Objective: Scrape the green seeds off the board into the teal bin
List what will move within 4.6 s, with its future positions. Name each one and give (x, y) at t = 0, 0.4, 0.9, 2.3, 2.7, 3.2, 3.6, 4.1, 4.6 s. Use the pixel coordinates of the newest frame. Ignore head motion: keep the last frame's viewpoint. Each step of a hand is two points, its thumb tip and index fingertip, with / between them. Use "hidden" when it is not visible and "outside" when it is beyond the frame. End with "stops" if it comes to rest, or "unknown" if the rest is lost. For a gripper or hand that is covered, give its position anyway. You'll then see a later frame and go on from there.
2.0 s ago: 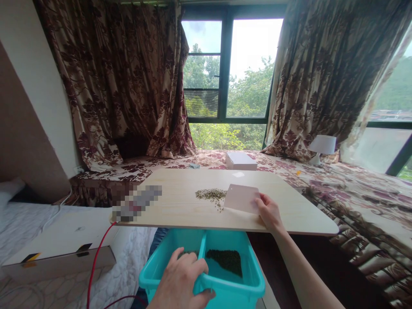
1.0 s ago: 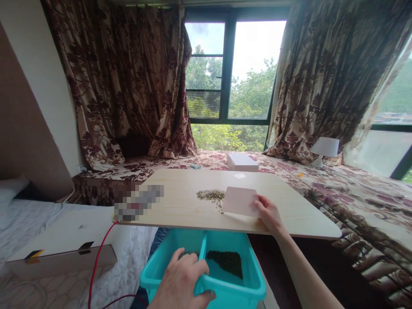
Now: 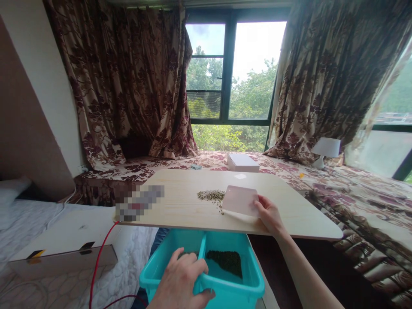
translucent white plastic scraper: (241, 200) (241, 201) (239, 209) (243, 199) (241, 199) (237, 201) (240, 202) (237, 201) (234, 203)
teal two-compartment bin: (203, 267) (198, 267) (194, 267) (191, 269) (195, 269) stops
left hand: (205, 292)/(206, 278) (201, 283)/(202, 273) (199, 277)/(199, 268) (198, 279)/(197, 269) (200, 282)/(199, 272) stops

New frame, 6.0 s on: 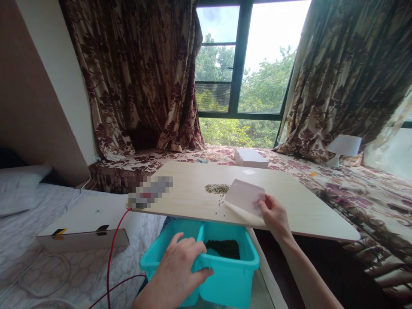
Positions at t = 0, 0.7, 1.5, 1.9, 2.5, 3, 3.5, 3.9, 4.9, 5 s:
translucent white plastic scraper: (245, 197) (239, 200) (240, 207) (236, 203) (242, 196) (240, 194) (239, 197) (229, 207) (258, 200) (258, 200)
teal two-compartment bin: (200, 258) (197, 257) (196, 258) (195, 257) (202, 260) (202, 259) (200, 259) (189, 257) (229, 268) (233, 269)
left hand: (206, 268)/(206, 258) (205, 267)/(202, 257) (204, 266)/(199, 257) (202, 267)/(199, 258) (208, 271)/(205, 262) (209, 271)/(205, 261) (206, 270)/(204, 260) (195, 264)/(193, 258) (241, 297)/(232, 275) (244, 296)/(235, 276)
right hand: (259, 199)/(257, 194) (253, 198)/(250, 195) (254, 206)/(252, 203) (248, 201)/(246, 198) (255, 197)/(253, 193) (252, 195)/(250, 191) (252, 199)/(250, 195) (243, 205)/(241, 203) (272, 202)/(270, 198) (271, 202)/(269, 199)

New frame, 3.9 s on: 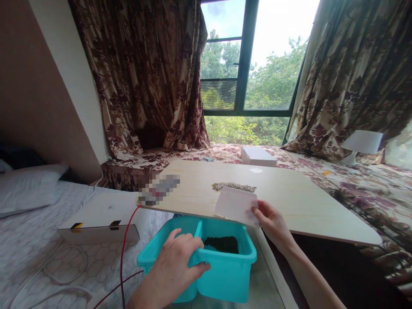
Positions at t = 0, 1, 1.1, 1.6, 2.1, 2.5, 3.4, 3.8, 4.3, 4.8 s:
translucent white plastic scraper: (237, 206) (267, 199) (267, 199) (255, 211) (256, 198) (256, 198) (275, 192) stops
teal two-compartment bin: (198, 254) (238, 266) (242, 268) (246, 269) (246, 265) (236, 257) (213, 254) (215, 256) (222, 258) (221, 259)
left hand: (204, 262)/(202, 256) (251, 296)/(241, 274) (254, 296)/(245, 275) (259, 296)/(248, 275) (258, 297)/(248, 273) (246, 291)/(236, 268) (220, 273)/(217, 262) (223, 274)/(219, 263) (228, 283)/(225, 267) (226, 281)/(225, 267)
right hand: (252, 204)/(250, 201) (282, 201)/(280, 197) (281, 201)/(279, 198) (272, 210)/(269, 207) (270, 200)/(269, 198) (271, 200)/(268, 197) (287, 196)/(285, 191) stops

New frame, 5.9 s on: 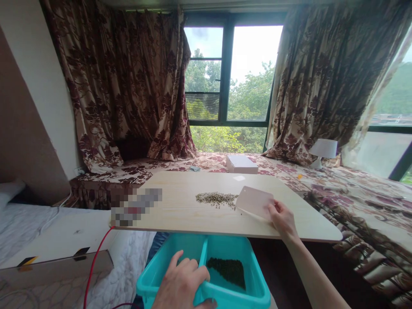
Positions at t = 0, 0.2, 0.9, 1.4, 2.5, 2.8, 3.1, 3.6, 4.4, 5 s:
translucent white plastic scraper: (255, 203) (256, 203) (260, 212) (256, 210) (249, 214) (261, 208) (254, 207) (251, 205) (246, 204) (248, 203)
teal two-compartment bin: (203, 273) (204, 274) (202, 275) (202, 274) (198, 273) (217, 275) (224, 277) stops
left hand: (207, 302)/(205, 285) (208, 301)/(206, 285) (205, 299)/(206, 283) (204, 296)/(204, 282) (202, 291)/(201, 279) outside/(219, 284) outside/(225, 284) outside/(222, 283) outside/(222, 285) outside/(221, 285)
right hand: (269, 203)/(266, 199) (269, 204)/(266, 200) (276, 213)/(273, 208) (271, 210)/(268, 206) (262, 215)/(258, 211) (272, 210)/(272, 205) (265, 210)/(265, 205) (263, 207)/(263, 204) (258, 205)/(257, 201) (260, 204)/(258, 199)

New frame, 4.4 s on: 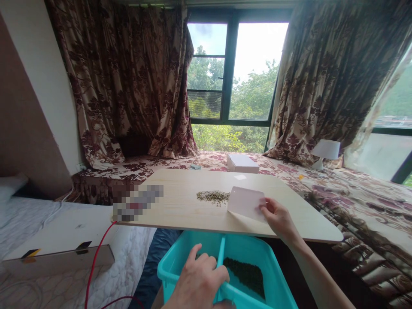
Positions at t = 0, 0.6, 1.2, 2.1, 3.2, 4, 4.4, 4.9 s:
translucent white plastic scraper: (247, 203) (248, 201) (246, 209) (236, 212) (238, 202) (236, 198) (235, 202) (233, 199)
teal two-compartment bin: (220, 273) (220, 274) (225, 271) (228, 269) (193, 266) (187, 266) stops
left hand: outside/(221, 280) outside/(220, 281) outside/(224, 280) (239, 302)/(229, 277) (196, 292)/(196, 278) (189, 286)/(191, 276) stops
right hand: (259, 203)/(257, 199) (260, 202)/(258, 198) (259, 210)/(258, 207) (248, 213)/(247, 211) (248, 202)/(247, 199) (247, 199)/(246, 196) (248, 202)/(247, 199) (244, 199)/(243, 196)

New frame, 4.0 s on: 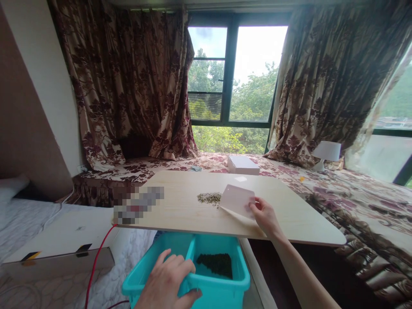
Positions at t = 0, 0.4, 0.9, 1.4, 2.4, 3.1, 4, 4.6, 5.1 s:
translucent white plastic scraper: (238, 201) (237, 204) (234, 201) (235, 203) (236, 205) (238, 207) (256, 202) (252, 204) (248, 204)
teal two-compartment bin: (189, 270) (189, 269) (190, 270) (189, 269) (187, 272) (221, 277) (205, 277) (196, 277) (196, 277)
left hand: (191, 291)/(192, 280) (192, 289)/(192, 278) (191, 291)/(192, 279) (191, 290)/(192, 279) (189, 287)/(191, 276) (231, 307)/(223, 283) (211, 298)/(209, 283) (200, 298)/(200, 285) (200, 298)/(200, 286)
right hand: (249, 201)/(248, 199) (250, 204)/(249, 202) (246, 202)/(244, 199) (247, 202)/(245, 199) (248, 205)/(247, 201) (249, 208)/(248, 206) (267, 203)/(266, 200) (263, 206)/(262, 202) (260, 205)/(259, 202)

